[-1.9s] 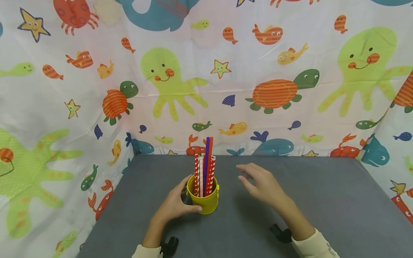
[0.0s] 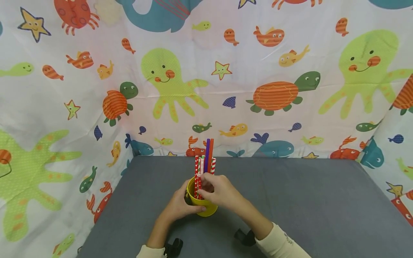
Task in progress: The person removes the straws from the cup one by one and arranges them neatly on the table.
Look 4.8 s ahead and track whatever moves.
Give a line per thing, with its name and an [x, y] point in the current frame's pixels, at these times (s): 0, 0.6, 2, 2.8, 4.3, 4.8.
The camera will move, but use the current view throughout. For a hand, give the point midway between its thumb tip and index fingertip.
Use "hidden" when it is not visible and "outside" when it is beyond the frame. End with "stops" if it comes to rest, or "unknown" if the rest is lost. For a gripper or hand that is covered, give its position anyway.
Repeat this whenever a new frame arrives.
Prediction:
red straw with white dots: hidden [198, 184] [226, 154] [232, 157] [233, 176] [232, 175]
right hand: [201, 189] [201, 193] [223, 161] [232, 166] [233, 181] [228, 170]

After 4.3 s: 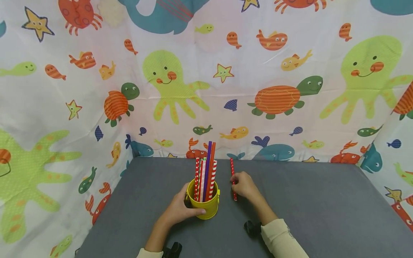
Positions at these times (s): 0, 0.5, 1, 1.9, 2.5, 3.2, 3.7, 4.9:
red and white striped straw: [212, 181] [212, 181] [212, 181] [204, 184] [196, 191] [197, 194] [197, 190] [237, 165]
right hand: [233, 184] [228, 173] [217, 165] [204, 181] [198, 195] [199, 201] [199, 193] [235, 166]

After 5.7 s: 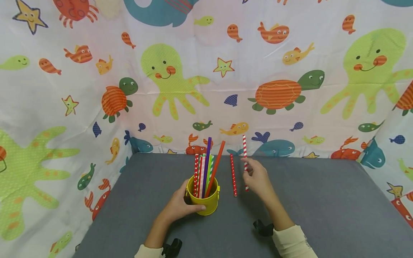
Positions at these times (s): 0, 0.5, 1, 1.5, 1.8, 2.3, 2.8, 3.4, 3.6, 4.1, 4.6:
red and white striped straw: [246, 163] [247, 167] [248, 168] [247, 173] stops
right hand: [244, 165] [246, 170] [247, 173] [247, 177] [247, 179] [246, 179] [242, 174] [220, 165] [215, 162] [209, 158] [212, 163]

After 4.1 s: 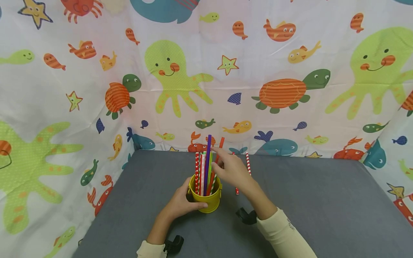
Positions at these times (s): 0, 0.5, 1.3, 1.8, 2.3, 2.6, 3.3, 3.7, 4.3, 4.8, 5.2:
yellow straw: [210, 174] [211, 177] [203, 182] [200, 183] [204, 171] [207, 163] [222, 156] [233, 156] [247, 158] [256, 159] [261, 163]
right hand: [212, 156] [215, 161] [204, 184] [202, 189] [203, 173] [208, 158] [222, 160] [233, 159] [247, 159] [255, 161] [261, 163]

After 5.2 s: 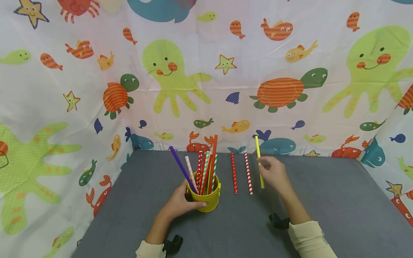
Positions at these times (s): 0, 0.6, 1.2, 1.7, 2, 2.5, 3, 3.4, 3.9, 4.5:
yellow straw: [259, 162] [261, 169] [259, 173] stops
right hand: [260, 162] [260, 171] [258, 175] [258, 175] [257, 175] [248, 169] [224, 164] [208, 159] [208, 162] [200, 171]

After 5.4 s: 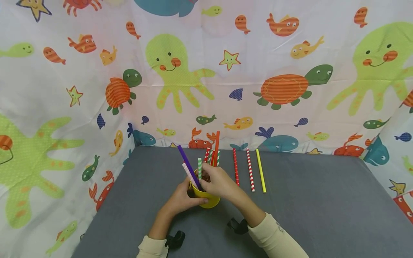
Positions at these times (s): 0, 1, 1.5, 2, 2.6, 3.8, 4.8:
light green and white striped straw: [200, 174] [212, 159] [228, 148] [246, 144] [257, 144] [273, 156] [273, 169]
right hand: [201, 179] [210, 159] [229, 146] [245, 148] [258, 146] [274, 157] [273, 170]

